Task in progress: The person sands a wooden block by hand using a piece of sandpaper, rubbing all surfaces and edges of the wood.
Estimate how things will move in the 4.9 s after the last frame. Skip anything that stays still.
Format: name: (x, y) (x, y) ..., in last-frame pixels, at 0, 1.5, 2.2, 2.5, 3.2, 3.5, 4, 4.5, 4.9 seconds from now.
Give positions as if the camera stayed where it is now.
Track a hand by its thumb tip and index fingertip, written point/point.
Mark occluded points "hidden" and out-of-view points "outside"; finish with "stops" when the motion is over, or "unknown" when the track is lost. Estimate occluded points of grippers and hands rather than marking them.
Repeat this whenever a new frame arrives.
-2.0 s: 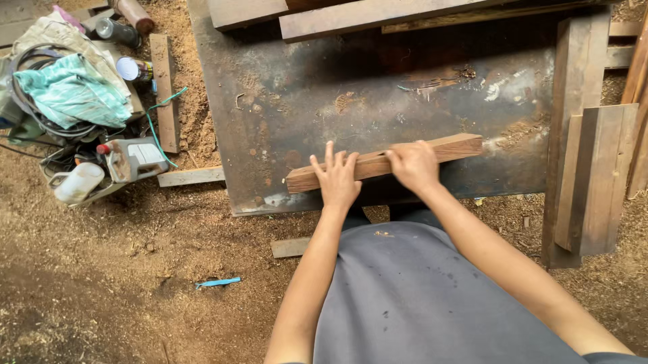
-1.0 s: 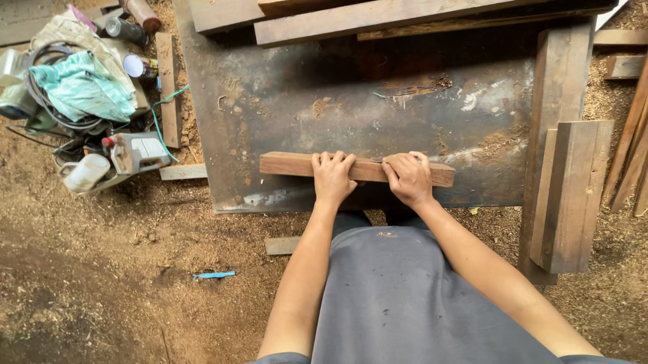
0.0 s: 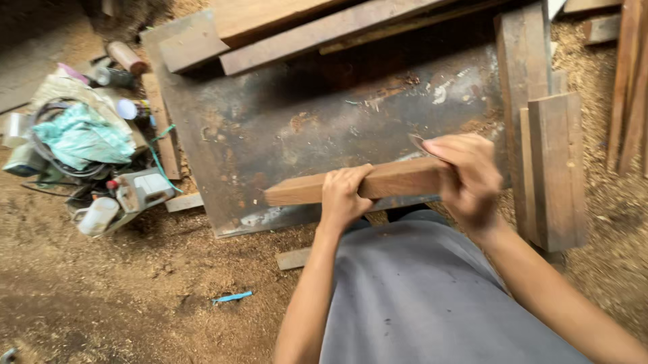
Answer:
reddish-brown wooden block with angled ends: (364, 183) (337, 238) (313, 247) (306, 249) (325, 242) (322, 244) (322, 236) (330, 223) (329, 239)
dark piece of sandpaper: (425, 148) (350, 239) (344, 273) (330, 257) (335, 240) (348, 225) (325, 262) (317, 266) (324, 264)
left hand: (372, 193)/(371, 167) (380, 238)/(353, 206) (379, 256)/(363, 232) (369, 268)/(344, 224) (370, 255)/(337, 227) (360, 242)/(319, 219) (354, 265)/(297, 227) (351, 278)/(327, 194) (372, 287)/(322, 217)
right hand: (435, 158)/(432, 153) (355, 277)/(335, 258) (337, 286)/(318, 286) (337, 290)/(320, 281) (329, 264)/(316, 244) (326, 252)/(325, 224) (323, 288)/(305, 269) (312, 286)/(299, 271) (330, 259)/(321, 258)

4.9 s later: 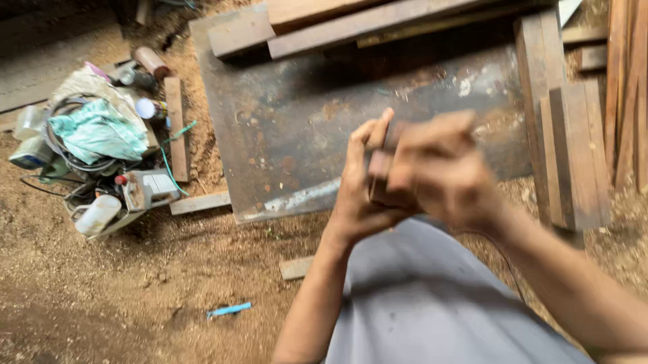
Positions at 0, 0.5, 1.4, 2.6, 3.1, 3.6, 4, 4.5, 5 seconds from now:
reddish-brown wooden block with angled ends: (390, 152) (407, 152) (387, 174) (384, 155) (379, 140) (379, 139) (379, 140) (373, 141) (381, 135)
dark piece of sandpaper: (390, 167) (375, 195) (426, 159) (409, 141) (405, 158) (402, 161) (399, 169) (404, 113) (431, 133)
left hand: (427, 208)/(390, 118) (434, 201)/(389, 113) (459, 205)/(460, 147) (421, 217)/(367, 104) (375, 165)/(354, 97) (369, 160)/(356, 95) (367, 160)/(355, 98) (366, 157)/(348, 94) (391, 153)/(366, 107)
right hand: (395, 163)/(389, 157) (388, 197)/(377, 181) (438, 164)/(423, 157) (410, 183)/(388, 147) (407, 182)/(375, 146) (402, 198)/(372, 164) (397, 196)/(371, 160) (405, 167)/(378, 133) (448, 131)/(408, 93)

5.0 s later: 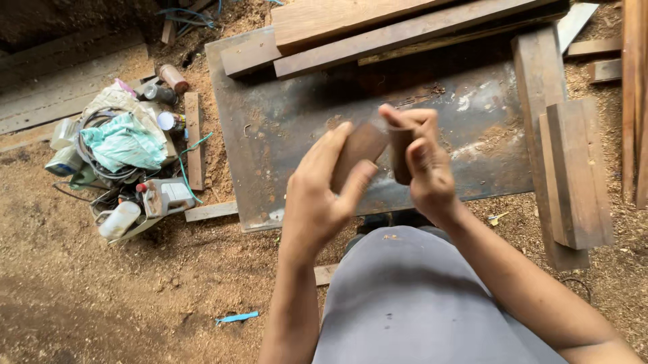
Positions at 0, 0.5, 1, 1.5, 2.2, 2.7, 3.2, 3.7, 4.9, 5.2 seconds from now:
reddish-brown wooden block with angled ends: (357, 154) (355, 155) (355, 154) (355, 154) (356, 154) (359, 162) (357, 160) (368, 161) (357, 171) hidden
dark piece of sandpaper: (401, 153) (380, 145) (377, 147) (373, 153) (375, 151) (382, 165) (379, 163) (383, 166) (379, 166) (388, 157)
left hand: (367, 171)/(343, 128) (346, 182)/(333, 146) (358, 168)/(336, 138) (339, 169)/(339, 132) (345, 172)/(341, 144) (361, 177)/(354, 141) (350, 174)/(348, 142) (349, 176)/(355, 139) (365, 149)/(352, 149) (365, 149)/(353, 149)
right hand: (413, 151)/(382, 116) (389, 167)/(381, 108) (370, 183)/(372, 114) (363, 187)/(363, 122) (373, 188)/(366, 119) (378, 194)/(363, 127) (382, 199)/(370, 130) (376, 190)/(362, 131) (388, 193)/(368, 136) (392, 189)/(375, 133)

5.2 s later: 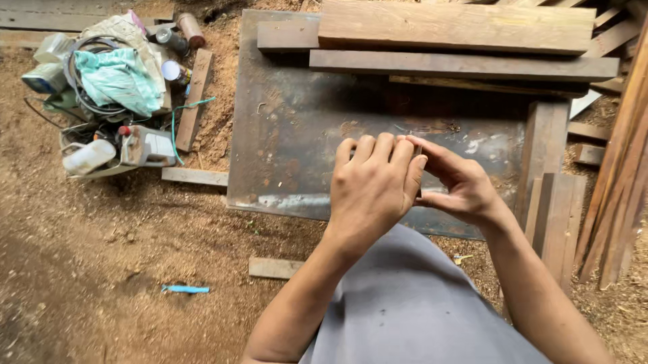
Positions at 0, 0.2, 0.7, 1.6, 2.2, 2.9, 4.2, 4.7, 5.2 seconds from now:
reddish-brown wooden block with angled ends: hidden hidden hidden (363, 183) (375, 190) (374, 186) (381, 172) (392, 168) (397, 169)
dark piece of sandpaper: (419, 172) (409, 177) (383, 189) (381, 187) (383, 188) (395, 195) (396, 183) (409, 174) (406, 186)
left hand: (420, 155)/(405, 153) (417, 149)/(404, 149) (380, 150)/(371, 153) (376, 151)/(366, 157) (381, 154)/(371, 163) (387, 175)/(382, 165) (387, 150)/(381, 156) (415, 178)/(406, 142) (418, 198)/(412, 140)
right hand: (414, 203)/(414, 146) (406, 200)/(408, 148) (380, 203)/(384, 146) (380, 214)/(385, 148) (376, 215)/(383, 151) (385, 226)/(396, 151) (382, 214)/(405, 145) (402, 208)/(410, 152) (401, 203)/(406, 148)

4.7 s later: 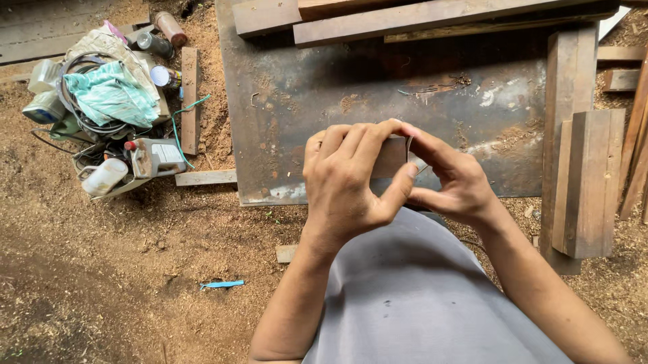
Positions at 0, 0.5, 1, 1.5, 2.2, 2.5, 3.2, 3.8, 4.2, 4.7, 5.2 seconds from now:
reddish-brown wooden block with angled ends: (385, 159) (392, 157) (398, 145) (397, 150) (382, 155) (376, 157) (379, 159) (378, 161) (380, 164) (384, 167) (396, 164)
dark piece of sandpaper: (409, 154) (408, 167) (404, 162) (413, 161) (392, 157) (389, 158) (393, 165) (393, 167) (395, 172) (394, 166) (407, 171)
left hand: (413, 166)/(396, 127) (421, 184)/(404, 123) (442, 237)/(418, 102) (447, 224)/(422, 102) (430, 211)/(386, 125) (423, 208)/(373, 130) (420, 201)/(378, 138) (424, 215)/(377, 135) (432, 217)/(385, 136) (437, 214)/(388, 136) (448, 207)/(402, 134)
right hand: (407, 191)/(407, 129) (405, 187)/(402, 125) (399, 185)/(406, 121) (412, 191)/(416, 125) (392, 185)/(388, 127) (388, 183)/(380, 122) (386, 185)/(379, 126) (387, 194)/(383, 127) (393, 195)/(390, 129) (394, 188)/(386, 129) (407, 193)/(400, 132)

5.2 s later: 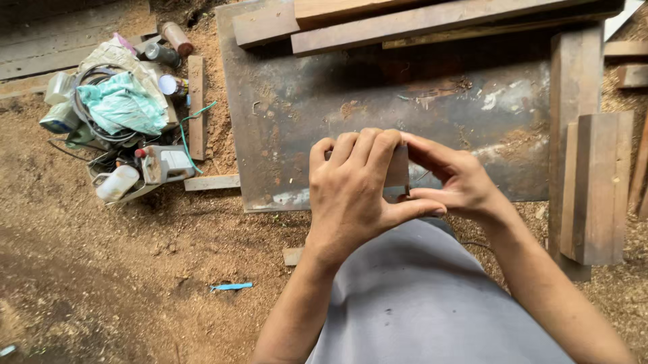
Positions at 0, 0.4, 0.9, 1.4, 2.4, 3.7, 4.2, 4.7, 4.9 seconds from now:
reddish-brown wooden block with angled ends: (391, 167) (379, 172) (389, 170) (380, 156) (384, 158) (401, 162) (390, 153) (401, 174) (389, 168)
dark piece of sandpaper: (407, 172) (393, 170) (408, 166) (410, 149) (413, 144) (403, 163) (389, 151) (396, 171) (393, 179)
left hand: (444, 209)/(395, 137) (428, 213)/(384, 138) (434, 231)/(406, 136) (434, 215)/(423, 165) (416, 187)/(424, 171) (400, 130)/(390, 130) (437, 156)/(394, 104) (462, 188)/(407, 124) (414, 146)/(387, 133)
right hand: (407, 194)/(399, 132) (395, 191)/(387, 133) (407, 198)/(405, 123) (408, 187)/(405, 114) (413, 178)/(410, 113) (406, 191)/(397, 127) (399, 192)/(388, 132) (399, 195)/(385, 138) (395, 197)/(378, 138)

